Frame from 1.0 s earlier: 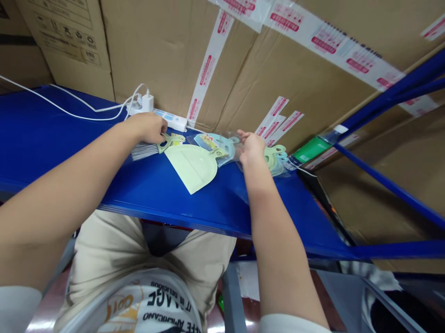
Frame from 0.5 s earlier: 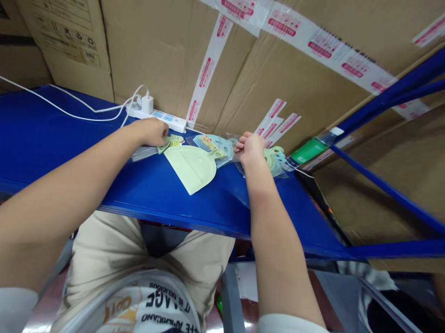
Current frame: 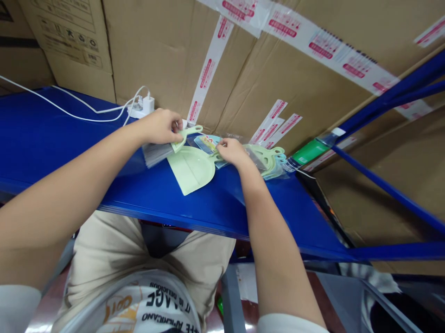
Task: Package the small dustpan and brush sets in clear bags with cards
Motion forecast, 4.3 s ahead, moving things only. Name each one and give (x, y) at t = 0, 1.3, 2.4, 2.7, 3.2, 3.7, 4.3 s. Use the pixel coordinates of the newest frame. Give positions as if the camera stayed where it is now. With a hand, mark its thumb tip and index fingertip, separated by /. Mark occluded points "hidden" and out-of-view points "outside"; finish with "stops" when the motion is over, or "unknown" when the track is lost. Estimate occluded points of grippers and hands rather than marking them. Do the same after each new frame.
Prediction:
small green brush with gray bristles: (169, 147) (194, 169) (197, 140) (197, 139) (193, 134) (186, 124) (183, 120)
small green dustpan: (193, 169) (190, 176) (198, 135) (198, 134) (195, 129) (186, 119) (184, 115)
left hand: (179, 138)/(182, 133) (203, 160)/(205, 159) (191, 134)/(193, 128) (193, 132)/(194, 126) (190, 122)/(190, 122) (176, 116)/(178, 115) (175, 114)/(172, 111)
right hand: (215, 148)/(216, 150) (202, 154)/(207, 154) (211, 143)/(218, 137) (213, 142)/(219, 136) (223, 146)/(216, 132) (253, 136)/(250, 134) (212, 149)/(220, 140)

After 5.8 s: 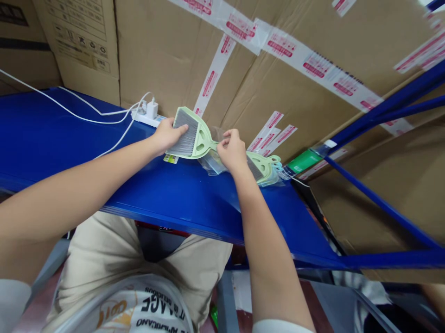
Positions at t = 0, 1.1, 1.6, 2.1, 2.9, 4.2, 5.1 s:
clear plastic bag: (216, 151) (212, 139) (210, 143) (210, 147) (211, 138) (213, 149) (211, 148)
left hand: (186, 129)/(187, 127) (187, 123)/(185, 121) (189, 126)/(188, 125) (189, 128)/(188, 128) (183, 122)/(181, 121) (178, 129)/(182, 125) (186, 138)/(193, 133)

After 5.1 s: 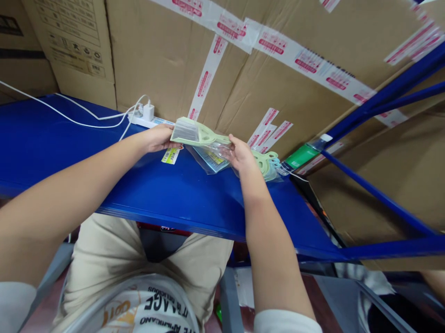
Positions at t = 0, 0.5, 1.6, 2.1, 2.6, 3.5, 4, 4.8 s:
small green brush with gray bristles: (195, 134) (196, 141) (194, 148) (196, 154) (197, 156) (203, 163) (202, 159) (201, 157)
small green dustpan: (197, 132) (198, 138) (196, 145) (197, 151) (197, 154) (204, 161) (202, 157) (202, 155)
clear plastic bag: (207, 147) (207, 149) (198, 151) (198, 155) (197, 156) stops
left hand: (183, 139)/(189, 134) (180, 145)/(187, 136) (173, 149)/(179, 144) unknown
right hand: (225, 136)/(226, 139) (223, 145)/(226, 140) (218, 151)/(218, 143) (220, 150)/(220, 144) (217, 150)/(217, 145) (226, 159)/(225, 153) (230, 160)/(229, 156) (238, 149)/(244, 160)

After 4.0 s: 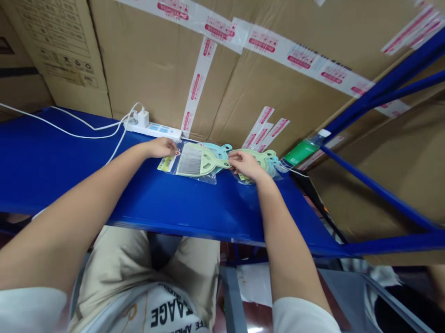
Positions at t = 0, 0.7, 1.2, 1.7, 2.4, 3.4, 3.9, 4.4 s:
small green brush with gray bristles: (200, 162) (198, 162) (198, 162) (198, 162) (202, 159) (215, 157) (213, 158) (212, 160)
small green dustpan: (200, 160) (199, 160) (199, 160) (199, 160) (203, 158) (215, 157) (213, 158) (212, 160)
clear plastic bag: (196, 164) (194, 165) (194, 165) (194, 165) (200, 161) (207, 159) stops
right hand: (227, 162)/(226, 159) (234, 154)/(240, 165) unknown

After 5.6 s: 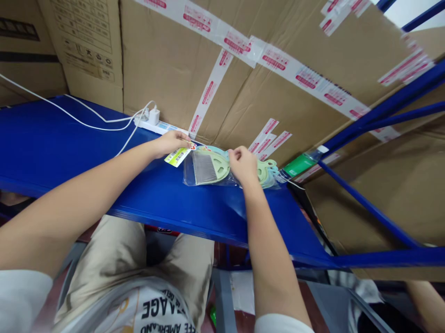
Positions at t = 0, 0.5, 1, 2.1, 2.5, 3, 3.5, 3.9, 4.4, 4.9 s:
small green brush with gray bristles: (211, 167) (209, 160) (209, 160) hidden hidden (212, 168) (210, 154) (209, 144) stops
small green dustpan: (213, 167) (209, 157) (209, 157) (209, 157) (209, 157) (215, 166) (215, 153) (214, 143) stops
clear plastic bag: (207, 169) (193, 173) (194, 175) (195, 172) (196, 174) (208, 170) (207, 156) (206, 145) stops
yellow product card: (179, 154) (185, 157) (180, 167) (197, 164) (202, 164) (204, 165) (202, 153) (200, 143) stops
left hand: (191, 147)/(193, 143) (187, 154)/(194, 146) (189, 167)/(193, 166) (196, 166)/(199, 151) (202, 166)/(202, 152) (198, 168)/(201, 155) (197, 153)/(195, 138) (192, 144)/(190, 130) (193, 143)/(191, 133) (191, 145)/(193, 136)
right hand: (223, 154)/(228, 160) (196, 173)/(196, 167) (199, 169)/(201, 169) (201, 168)/(202, 166) (204, 164)/(206, 164) (231, 160)/(234, 163) (227, 151)/(230, 154) (227, 143)/(229, 148) stops

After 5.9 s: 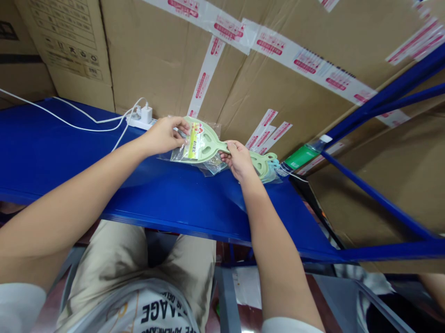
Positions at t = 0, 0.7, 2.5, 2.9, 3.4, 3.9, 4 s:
small green brush with gray bristles: (200, 142) (200, 140) (60, 112) (63, 118) (67, 117) stops
small green dustpan: (200, 142) (200, 139) (57, 112) (61, 119) (65, 119) stops
clear plastic bag: (195, 143) (196, 142) (48, 115) (55, 121) (59, 125) stops
yellow product card: (194, 142) (196, 139) (48, 109) (51, 119) (64, 123) stops
bagged blue dustpan and brush set: (213, 166) (213, 166) (213, 166) (213, 166) (213, 166) (213, 166) (207, 158)
left hand: (184, 143)/(189, 134) (183, 139)/(186, 134) (40, 117)/(26, 124) (47, 133)/(49, 136) (75, 133)/(73, 134) (193, 162)/(194, 159) (186, 159)/(190, 158)

